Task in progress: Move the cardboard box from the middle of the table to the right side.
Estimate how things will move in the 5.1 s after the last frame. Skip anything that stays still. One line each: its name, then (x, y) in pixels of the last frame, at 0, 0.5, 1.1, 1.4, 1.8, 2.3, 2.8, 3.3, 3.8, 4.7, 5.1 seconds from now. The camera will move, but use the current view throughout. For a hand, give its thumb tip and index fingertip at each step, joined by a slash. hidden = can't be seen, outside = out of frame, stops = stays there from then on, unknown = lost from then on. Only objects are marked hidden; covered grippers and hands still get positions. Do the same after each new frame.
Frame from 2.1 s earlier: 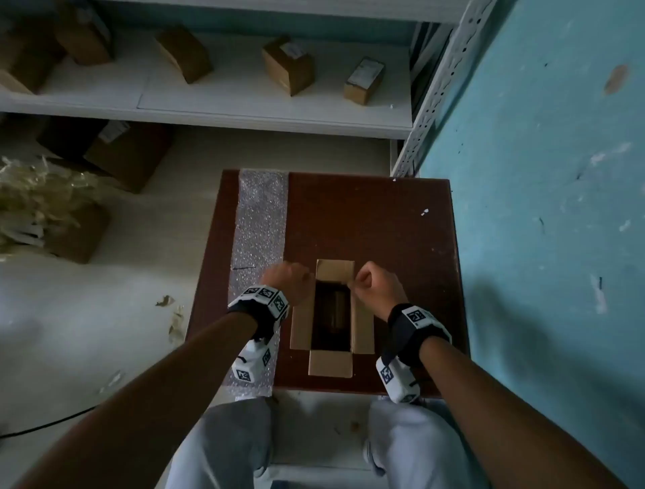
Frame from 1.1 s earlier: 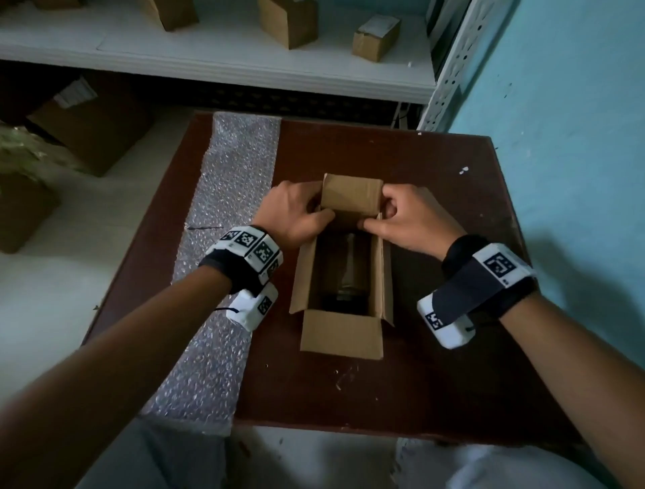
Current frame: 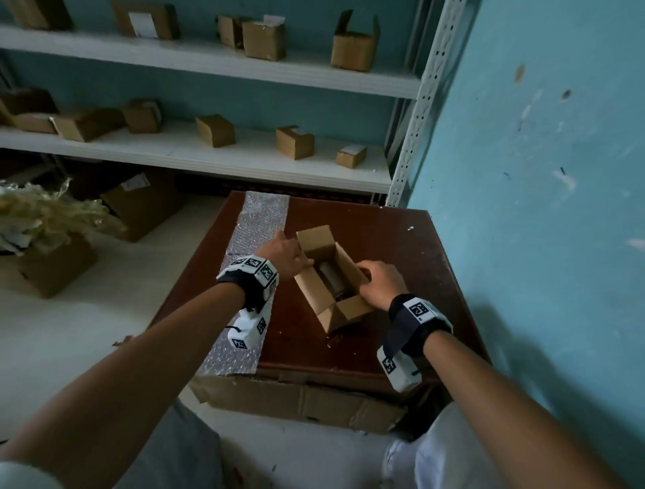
small open cardboard box: (334, 280) (343, 281) (347, 283) (348, 282) (349, 277) (349, 279) (350, 278) (350, 277) (359, 271) (408, 245) (427, 242)
left hand: (312, 259)/(294, 254) (318, 264)/(317, 244) (328, 274)/(321, 271) (333, 280)/(316, 278) (339, 281)/(325, 241) (334, 293)/(324, 248) (332, 293)/(325, 248) (332, 291)/(326, 247) (342, 284)/(333, 243) (394, 252)/(386, 224) (413, 249)/(404, 221)
right hand: (362, 283)/(350, 269) (365, 267)/(371, 269) (371, 259)/(379, 264) (380, 259)/(378, 261) (362, 275)/(378, 250) (364, 295)/(379, 252) (365, 294)/(381, 249) (365, 294)/(381, 249) (372, 287)/(390, 251) (424, 255)/(436, 246) (442, 252)/(455, 237)

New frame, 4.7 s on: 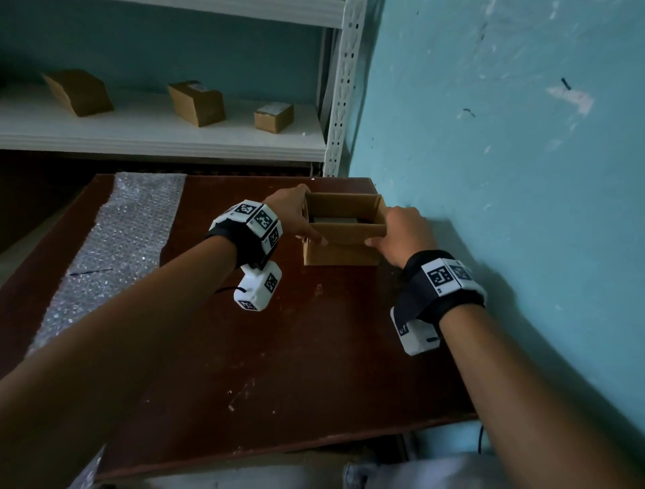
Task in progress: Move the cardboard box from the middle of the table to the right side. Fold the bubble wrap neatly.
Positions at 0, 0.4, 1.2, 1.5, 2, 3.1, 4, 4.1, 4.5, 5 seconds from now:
small open cardboard box: (344, 228) (369, 220) (373, 221) (373, 220) (365, 217) (357, 225) stops
strip of clear bubble wrap: (109, 269) (109, 269) (109, 269) (109, 269) (109, 269) (166, 292) (197, 309) (203, 308) (204, 311) (209, 310)
left hand: (325, 242)/(312, 201) (351, 232)/(338, 193) (360, 233)/(346, 195) (360, 233)/(343, 189) (216, 225)/(206, 202) (94, 322)/(106, 303) (136, 320)/(144, 291) (137, 316)/(148, 298) (143, 322)/(140, 299) (155, 330)/(150, 295)
right hand: (368, 239)/(383, 225) (391, 231)/(406, 208) (393, 227)/(390, 216) (391, 230)/(389, 219) (364, 226)/(366, 199) (155, 363)/(161, 326) (194, 329)/(198, 297) (197, 323)/(202, 304) (204, 322)/(206, 294) (202, 325)/(210, 289)

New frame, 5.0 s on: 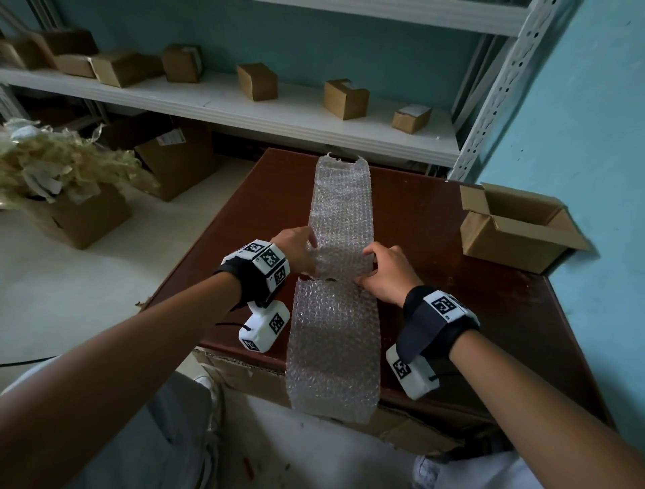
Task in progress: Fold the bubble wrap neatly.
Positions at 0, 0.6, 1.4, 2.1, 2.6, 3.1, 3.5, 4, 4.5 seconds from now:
strip of clear bubble wrap: (340, 275) (346, 275) (345, 260) (354, 261) (356, 263) (358, 239) (358, 237) (340, 222) (362, 231)
left hand: (319, 274)/(316, 247) (319, 262)/(330, 243) (325, 247)/(332, 236) (333, 251)/(336, 241) (340, 265)/(337, 232) (361, 267)/(360, 251) (350, 251)/(346, 243) (302, 214)/(323, 192) (294, 208)/(309, 181)
right hand: (354, 281)/(361, 255) (358, 281)/(361, 250) (363, 260)/(362, 241) (381, 232)/(379, 231) (384, 220)/(374, 221) (397, 194)/(391, 192) (396, 189)/(389, 191) (397, 214)/(402, 200) (416, 238)/(412, 228)

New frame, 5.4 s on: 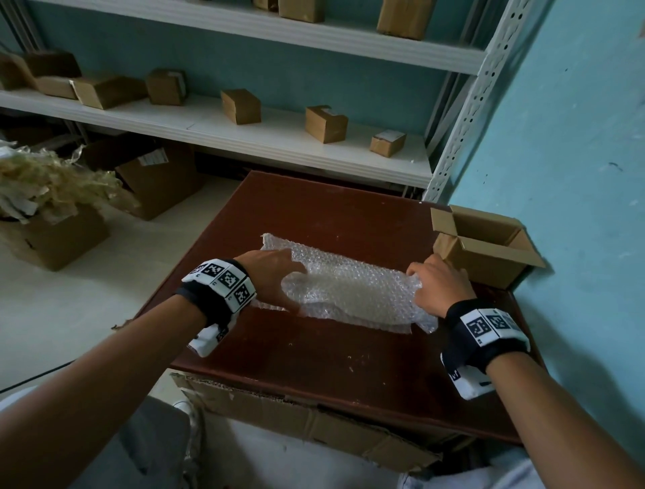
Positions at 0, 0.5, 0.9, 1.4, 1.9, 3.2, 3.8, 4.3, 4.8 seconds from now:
strip of clear bubble wrap: (347, 288) (342, 288) (343, 292) (340, 296) (344, 297) (341, 313) (341, 338) stops
left hand: (304, 310)/(306, 272) (295, 306)/(303, 266) (290, 295)/(299, 277) (278, 289)/(289, 285) (301, 284)/(303, 265) (286, 329)/(308, 294) (286, 356)/(306, 317) (287, 355)/(305, 316) (324, 355)/(337, 310)
right hand: (421, 290)/(406, 272) (397, 307)/(388, 283) (398, 319)/(391, 293) (387, 322)/(391, 307) (395, 288)/(390, 276) (390, 352)/(380, 306) (397, 376)/(386, 329) (391, 367)/(383, 326) (348, 362)/(346, 309)

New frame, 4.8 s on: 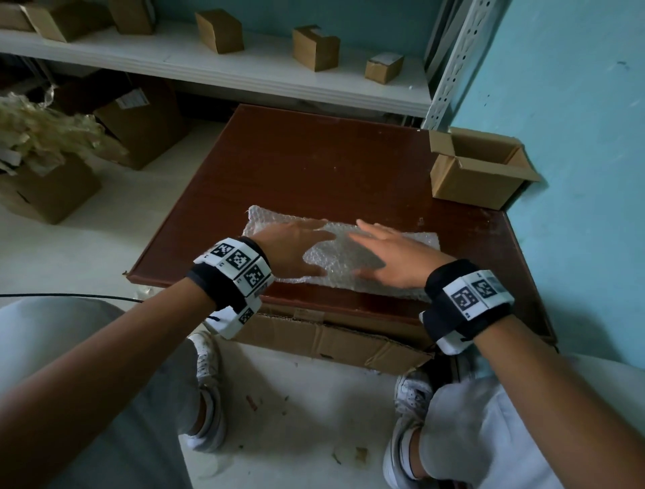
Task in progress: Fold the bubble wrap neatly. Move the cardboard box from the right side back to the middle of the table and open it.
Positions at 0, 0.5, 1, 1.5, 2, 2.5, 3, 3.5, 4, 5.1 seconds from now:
strip of clear bubble wrap: (340, 254) (339, 251) (340, 253) (341, 256) (340, 254) (339, 254) (341, 256) (342, 265) (339, 271) (339, 271)
left hand: (328, 270)/(338, 231) (334, 275)/(346, 239) (317, 275)/(329, 241) (280, 274)/(302, 236) (330, 259)/(333, 246) (313, 270)/(321, 245) (275, 276)/(290, 235) (266, 280)/(284, 241) (304, 231)/(304, 215) (438, 189)/(465, 163)
right hand: (351, 275)/(347, 230) (340, 285)/(343, 233) (364, 288)/(357, 239) (400, 295)/(384, 243) (339, 264)/(337, 244) (353, 281)/(351, 246) (402, 299)/(402, 242) (417, 312)/(409, 252) (409, 223)/(428, 197) (512, 199)/(515, 164)

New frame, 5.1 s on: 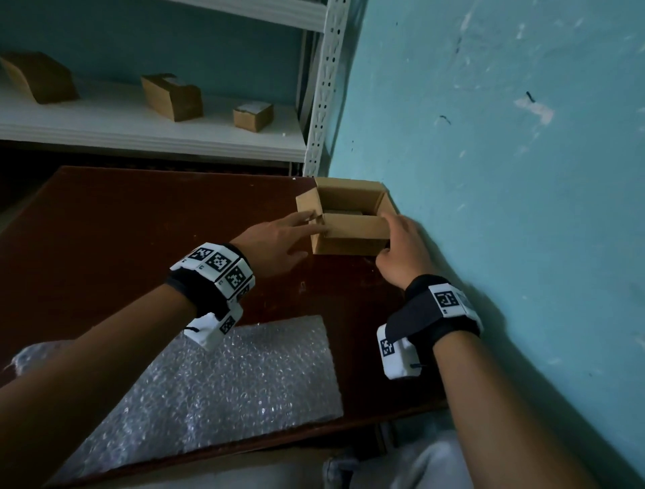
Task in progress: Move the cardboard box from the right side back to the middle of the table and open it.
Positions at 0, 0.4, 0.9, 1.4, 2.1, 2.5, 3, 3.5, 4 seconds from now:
small open cardboard box: (350, 217) (348, 217) (344, 222) (302, 227) (210, 264) (194, 270) stops
left hand: (308, 253)/(331, 221) (312, 249)/(332, 214) (312, 243)/(326, 216) (277, 235)/(279, 221) (166, 290)/(162, 278) (146, 290)/(142, 283) (149, 291)/(143, 282) (149, 291)/(143, 282) (151, 294)/(148, 253)
right hand: (385, 251)/(380, 214) (384, 253)/(381, 217) (369, 250)/(367, 232) (332, 237)/(335, 240) (249, 280)/(256, 275) (237, 280)/(243, 276) (237, 281)/(242, 273) (238, 282)/(243, 274) (237, 286)/(237, 253)

